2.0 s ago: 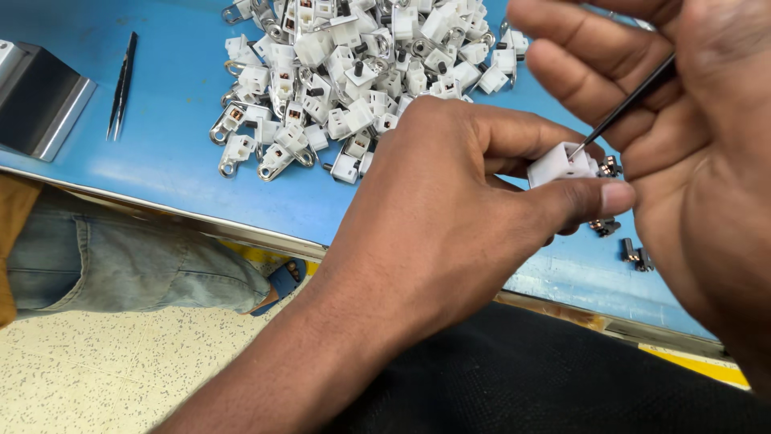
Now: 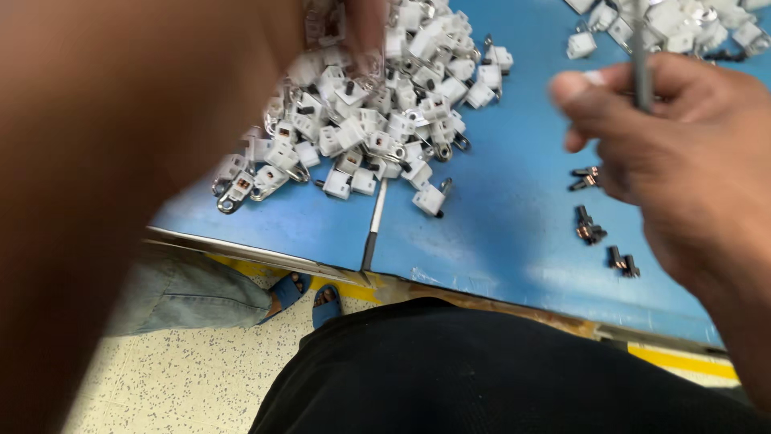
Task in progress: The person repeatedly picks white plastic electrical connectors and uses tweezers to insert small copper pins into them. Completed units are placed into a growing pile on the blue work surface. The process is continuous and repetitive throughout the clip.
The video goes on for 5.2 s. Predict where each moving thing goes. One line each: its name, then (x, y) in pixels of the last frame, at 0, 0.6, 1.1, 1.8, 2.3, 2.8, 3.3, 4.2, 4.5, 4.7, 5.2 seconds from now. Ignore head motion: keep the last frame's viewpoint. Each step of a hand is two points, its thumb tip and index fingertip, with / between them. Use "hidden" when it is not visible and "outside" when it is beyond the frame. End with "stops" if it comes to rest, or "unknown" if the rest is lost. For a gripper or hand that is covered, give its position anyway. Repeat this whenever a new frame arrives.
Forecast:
black tweezers: (641, 60) (657, 253) (725, 143) (642, 180) (608, 127) (608, 73) (635, 92) (658, 200) (654, 249) (645, 242) (666, 140)
white plastic connector: (593, 78) (471, 224) (534, 220) (519, 200) (539, 196) (454, 128) (375, 100) (236, 90) stops
white plastic connector: hidden hidden hidden hidden hidden hidden hidden (457, 206) (525, 223) (550, 221) (539, 214)
black and copper pin: (616, 258) (613, 256) (589, 204) (528, 183) (548, 178) hidden hidden hidden hidden hidden hidden
black and copper pin: (630, 266) (630, 266) (630, 266) (630, 266) (630, 266) (630, 266) (630, 266) (615, 257) (613, 255) (608, 249) (580, 212)
left hand: (482, 53)/outside (483, 239)/(480, 219) (554, 242)/(547, 209) (566, 210)/(549, 171) (581, 216)/(533, 205) (506, 161)/(484, 141) (415, 120)/(398, 118) (506, 225)/(501, 211) (550, 250)/(539, 230) (577, 249)/(562, 223) (569, 236)/(566, 208)
right hand: (562, 97)/(576, 110) (615, 280)/(629, 253) (627, 205)/(616, 214) (621, 127)/(595, 125) outside/(525, 11) (662, 18)/(621, 22) (605, 70)/(583, 86) (588, 237)/(602, 228) (609, 274)/(621, 256) (604, 268)/(616, 261) (595, 185)/(586, 198)

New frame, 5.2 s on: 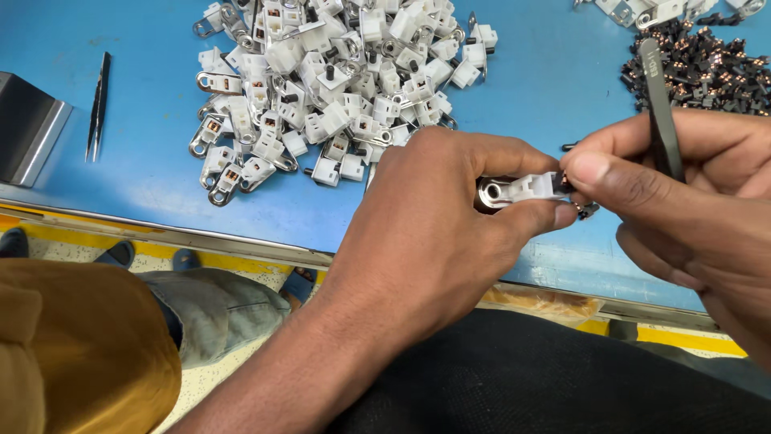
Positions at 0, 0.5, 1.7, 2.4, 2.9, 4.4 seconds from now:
black tweezers: (660, 111) (705, 123) outside (656, 198) (607, 209) (604, 113)
white plastic connector: (525, 189) (523, 183) (196, 118) (162, 105) (162, 105) hidden
white plastic connector: hidden hidden hidden (452, 213) (462, 224) (537, 167)
black and copper pin: (563, 183) (546, 175) hidden hidden hidden hidden
black and copper pin: hidden hidden hidden (589, 217) (572, 225) (544, 160)
left hand: (562, 213)/(559, 186) (566, 213)/(555, 195) (245, 150)/(194, 95) (481, 223)/(468, 211) (492, 246)/(477, 225) (573, 199)/(551, 176)
right hand: (590, 161)/(582, 176) (749, 22)/(648, 28) (608, 22)/(614, 12) (587, 237)/(613, 212) (571, 241)/(591, 227) (693, 13)/(579, 17)

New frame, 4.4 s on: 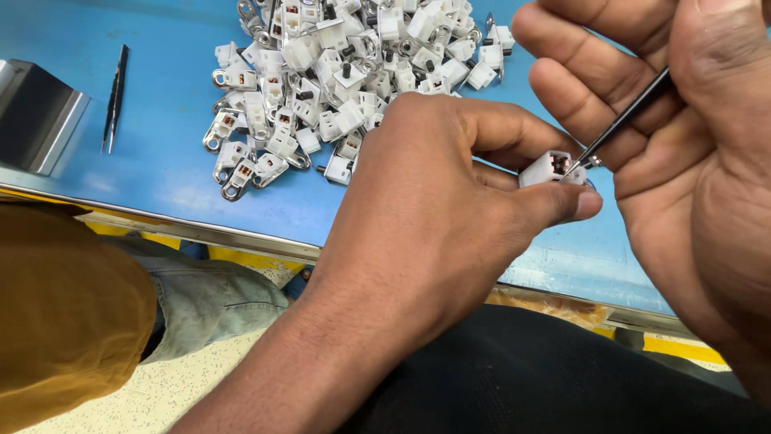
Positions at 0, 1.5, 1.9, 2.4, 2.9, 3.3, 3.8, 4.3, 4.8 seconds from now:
black tweezers: (624, 118) hidden hidden hidden (665, 187) (670, 212) (675, 180) (614, 159) (675, 55)
white plastic connector: hidden hidden hidden hidden (503, 225) (471, 213) (538, 200) (514, 153) (526, 158)
black and copper pin: hidden (591, 206) (591, 206) (591, 206) (591, 206) (597, 223) (591, 220) (577, 214) hidden
left hand: (588, 205)/(565, 181) (420, 71)/(413, 46) (455, 86)/(463, 69) (487, 109)/(476, 66) (539, 250)/(519, 230) (519, 238)/(493, 217) (580, 229)/(528, 211) (549, 159)/(518, 163) (570, 178)/(522, 178)

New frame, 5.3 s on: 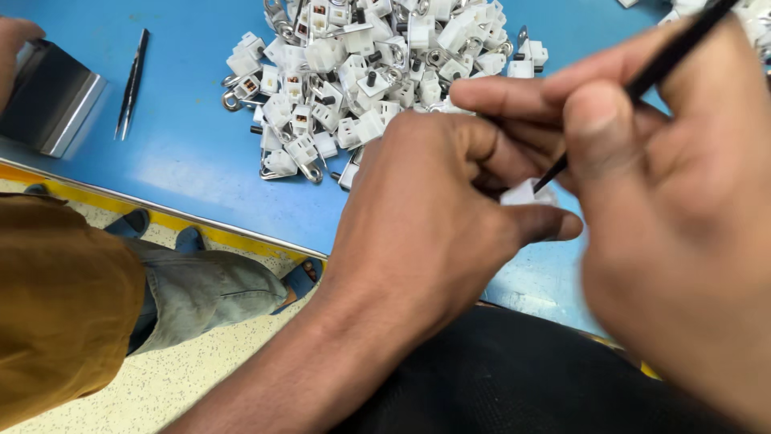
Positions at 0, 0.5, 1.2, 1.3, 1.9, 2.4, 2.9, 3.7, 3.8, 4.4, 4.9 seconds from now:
black tweezers: (638, 87) (643, 167) (646, 217) (642, 220) (705, 181) (727, 145) (747, 103) (700, 122) (663, 136) (691, 11) (652, 92)
white plastic connector: (528, 195) (406, 143) (258, 79) (258, 79) (258, 79) (258, 79) (258, 79) (258, 79) (258, 79) (258, 79) hidden
white plastic connector: hidden hidden (499, 227) (505, 223) (508, 201) (527, 213) (550, 200) (573, 197) (578, 192) (407, 141) (339, 111)
black and copper pin: (608, 226) (608, 226) (644, 211) (647, 209) (663, 203) (627, 192) (604, 195) (590, 209) (597, 201) hidden hidden
left hand: (565, 219)/(515, 209) (275, 114)/(256, 89) (538, 265)/(514, 233) (547, 257)/(522, 224) (552, 233)/(526, 212) (568, 250)/(542, 222) (600, 239)/(567, 210) (615, 241)/(576, 220) (618, 238)/(574, 218) (433, 157)/(425, 141) (348, 124)/(325, 86)
right hand: (642, 93)/(585, 107) outside (587, 231)/(592, 224) (599, 245)/(608, 209) (661, 212)/(677, 192) (665, 186)/(636, 191) (620, 159)/(600, 179) outside/(678, 21) outside/(638, 22) (663, 31)/(654, 26) (611, 16)/(616, 24)

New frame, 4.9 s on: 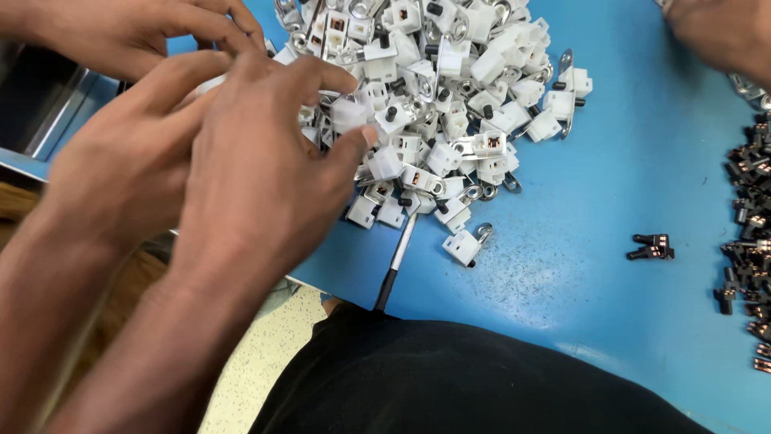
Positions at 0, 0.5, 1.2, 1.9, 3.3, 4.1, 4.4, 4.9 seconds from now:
black tweezers: (693, 117) (636, 204) (681, 228) (722, 203) (728, 292) (762, 157) (680, 222) (735, 21)
white plastic connector: hidden (517, 242) (544, 288) (568, 321) (623, 311) (637, 225) (611, 238) (282, 97)
black and copper pin: hidden hidden (635, 202) (576, 244) (625, 266) (641, 208) hidden hidden
left hand: (360, 131)/(337, 86) (538, 179)/(550, 213) (581, 311)/(556, 257) (622, 352)/(530, 302) (686, 354)/(561, 301) (692, 275)/(589, 259) (669, 284)/(590, 254) (315, 117)/(299, 103)
right hand: (658, 19)/(661, 27) (581, 250)/(597, 231) (641, 243)/(652, 223) (619, 258)/(607, 231) unknown

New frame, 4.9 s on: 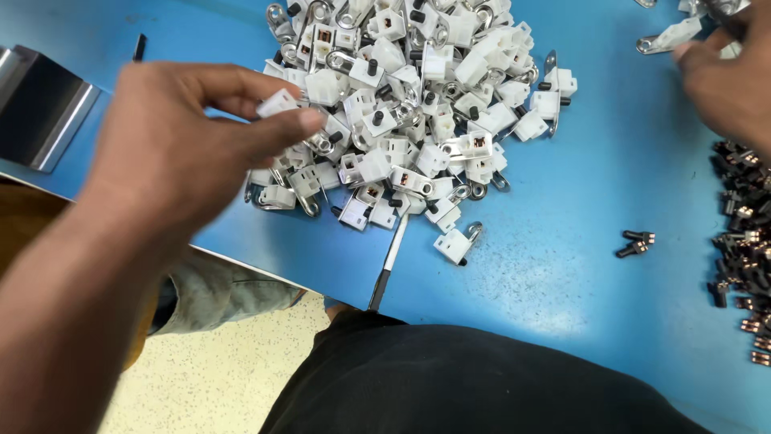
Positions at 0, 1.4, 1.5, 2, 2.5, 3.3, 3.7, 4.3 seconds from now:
black tweezers: (726, 18) (660, 202) (656, 203) outside (742, 207) (681, 128) (669, 112) (659, 98)
white plastic connector: (278, 106) (244, 135) stops
white plastic connector: (672, 36) (540, 249) (545, 254) (564, 239) (547, 240) (514, 241) (271, 86) (257, 84)
black and copper pin: (632, 250) (628, 206) (627, 202) (601, 187) (571, 206) hidden hidden hidden
left hand: (312, 125)/(297, 112) (576, 293)/(555, 258) (585, 296)/(559, 258) (607, 290)/(587, 251) (580, 286)/(554, 241) (546, 271)/(534, 244) (296, 106)/(275, 94) (585, 217)/(593, 121)
right hand: (688, 42)/(711, 36) (624, 224)/(644, 213) (625, 230)/(637, 213) (642, 240)/(626, 210) (759, 155)/(694, 134) (760, 134)/(681, 130) outside (612, 139)/(594, 146)

